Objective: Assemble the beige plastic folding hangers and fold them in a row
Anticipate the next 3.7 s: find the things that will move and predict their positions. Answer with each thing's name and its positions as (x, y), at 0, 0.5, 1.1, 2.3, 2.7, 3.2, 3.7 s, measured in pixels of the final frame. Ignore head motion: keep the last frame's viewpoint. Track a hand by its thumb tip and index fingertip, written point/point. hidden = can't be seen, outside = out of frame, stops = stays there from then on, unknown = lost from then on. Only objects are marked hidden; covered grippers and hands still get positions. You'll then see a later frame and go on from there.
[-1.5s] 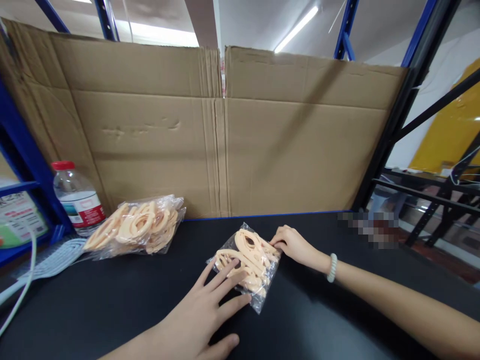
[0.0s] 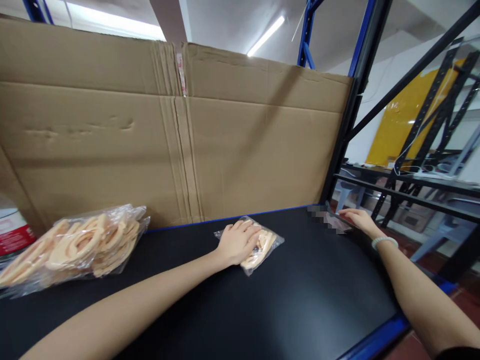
clear bag packed with beige folding hangers: (253, 245) (277, 227) (274, 226) (285, 220) stops
left hand: (258, 235)/(261, 230) (287, 225)/(275, 218) (273, 239)/(270, 218) (262, 287)/(262, 255) (215, 320)/(225, 281) (206, 328)/(221, 287) (209, 327)/(221, 288)

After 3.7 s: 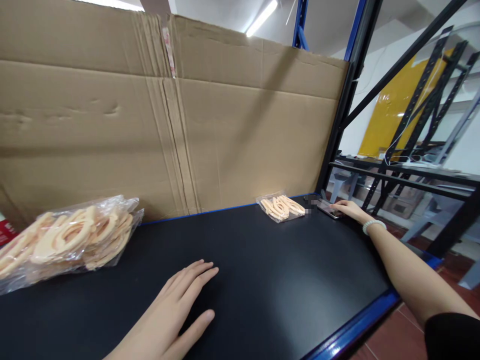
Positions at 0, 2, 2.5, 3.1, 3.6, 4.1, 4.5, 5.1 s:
clear plastic hanger bag: (71, 232) (57, 248) (32, 250) (127, 245) (188, 256) (198, 278) (195, 278) (204, 260)
right hand: (329, 206)/(333, 210) (98, 215)/(110, 211) (66, 211)/(77, 204) (163, 222)/(169, 222) (216, 241)/(217, 236) (248, 228)/(239, 233) (247, 255)/(238, 267) (255, 243)/(243, 257)

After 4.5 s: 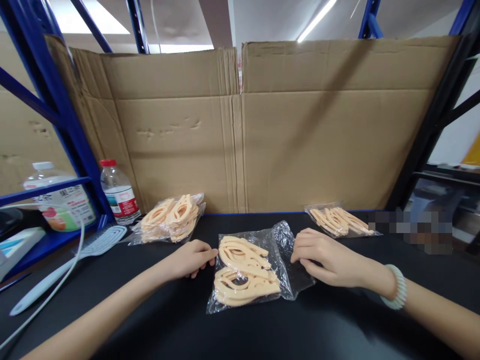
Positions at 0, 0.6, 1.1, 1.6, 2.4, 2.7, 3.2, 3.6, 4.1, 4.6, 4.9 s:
clear plastic hanger bag: (255, 268) (260, 254) (276, 241) (269, 225) (220, 208) (192, 175) (181, 197) (182, 210) (172, 211) stops
beige folding hanger with hook: hidden hidden hidden hidden (280, 260) (279, 260) (278, 261) (278, 257) (273, 254) (264, 225) (262, 223)
beige folding hanger: hidden hidden hidden hidden (231, 226) (230, 234) (230, 234) (230, 234) (231, 227) (232, 215) (232, 217)
beige folding hanger: hidden hidden hidden hidden (251, 258) (251, 258) (251, 258) (251, 258) (250, 257) (247, 224) (249, 223)
beige folding hanger: hidden hidden hidden hidden (270, 235) (268, 238) (267, 238) (266, 240) (264, 234) (253, 216) (255, 217)
beige folding hanger: hidden hidden hidden hidden (286, 231) (284, 232) (283, 232) (283, 233) (280, 228) (269, 215) (269, 215)
left hand: (221, 251)/(211, 265) (236, 234)/(229, 246) (260, 203)/(257, 210) (262, 186)/(259, 193) (220, 169)/(217, 176) (168, 147)/(168, 154) (153, 196)/(146, 191) (188, 204)/(185, 199) (249, 257)/(254, 231) (249, 232)/(249, 215) (245, 231)/(250, 214)
right hand: (304, 261)/(294, 271) (310, 250)/(296, 262) (302, 225)/(295, 221) (287, 250)/(285, 225) (285, 257)/(276, 234) (284, 259)/(276, 237) (282, 262)/(276, 240) (282, 268)/(274, 238) (281, 271)/(268, 239) (272, 236)/(267, 215) (270, 235)/(269, 221)

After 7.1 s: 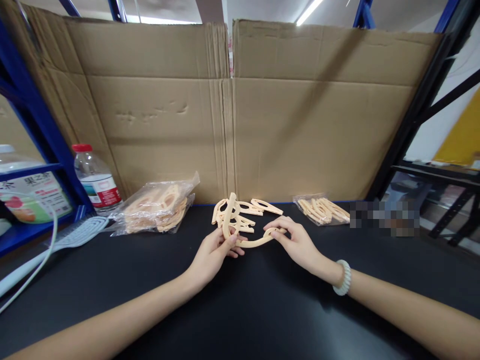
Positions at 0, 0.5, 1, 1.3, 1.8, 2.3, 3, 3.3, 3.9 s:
beige folding hanger with hook: (244, 234) (247, 233) (246, 242) (236, 263) (232, 274) (233, 283) (230, 259) (237, 254) (239, 257)
beige hanger end piece with notch: hidden (285, 209) (284, 213) (284, 231) (284, 244) (283, 259) (291, 210) (287, 231) (289, 240)
left hand: (242, 233)/(238, 235) (242, 238)/(247, 234) (241, 232)/(255, 236) (253, 248)/(260, 246) (259, 249)/(255, 260) (256, 254)/(250, 269) (253, 232)/(252, 244) (242, 233)/(245, 228) (244, 232)/(248, 223)
right hand: (271, 230)/(265, 231) (275, 225)/(278, 224) (272, 229)/(277, 229) (266, 240)/(270, 238) (266, 245)/(259, 249) (270, 252)/(261, 261) (282, 223)/(282, 229) (290, 245)/(281, 220) (282, 227)/(283, 215)

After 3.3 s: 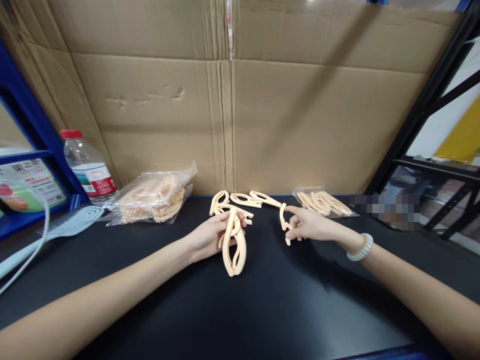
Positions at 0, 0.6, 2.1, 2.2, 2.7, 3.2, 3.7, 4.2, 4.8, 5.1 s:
beige folding hanger with hook: (234, 245) (236, 248) (249, 241) (246, 238) (236, 235) (238, 237) (232, 236) stops
curved beige hanger arm: hidden hidden (265, 228) (269, 227) (270, 220) (280, 221) (290, 206) (269, 230) (273, 228) (273, 228)
left hand: (240, 224)/(242, 220) (242, 224)/(245, 214) (253, 239)/(252, 240) (250, 234)/(249, 237) (239, 229)/(241, 231) (243, 229)/(244, 240) (232, 223)/(234, 234) stops
right hand: (288, 237)/(279, 212) (280, 219)/(281, 207) (253, 246)/(252, 238) (256, 243)/(260, 217) (261, 243)/(261, 241) (263, 244)/(264, 255) (281, 218)/(275, 216) (273, 250)/(267, 254) (293, 238)/(285, 234) (288, 237)/(286, 231)

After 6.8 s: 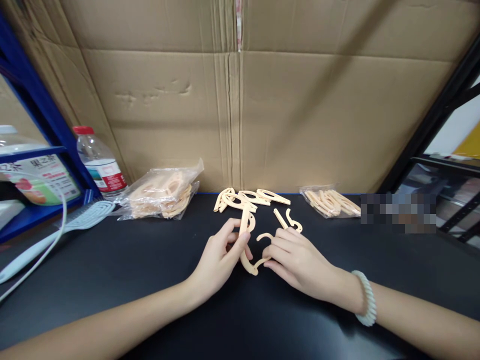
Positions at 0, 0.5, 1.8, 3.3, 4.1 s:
beige folding hanger with hook: (250, 250) (249, 248) (235, 273) (240, 247) (258, 244)
beige hanger end piece with notch: hidden (255, 222) (283, 264) (294, 222) (291, 220)
left hand: (250, 233)/(252, 233) (251, 236)/(256, 234) (241, 247)/(250, 248) (236, 214)/(232, 226) (245, 232)/(241, 213)
right hand: (267, 261)/(269, 263) (271, 255)/(257, 231) (262, 246)/(261, 258) (302, 220)/(287, 225) (268, 266)/(270, 264)

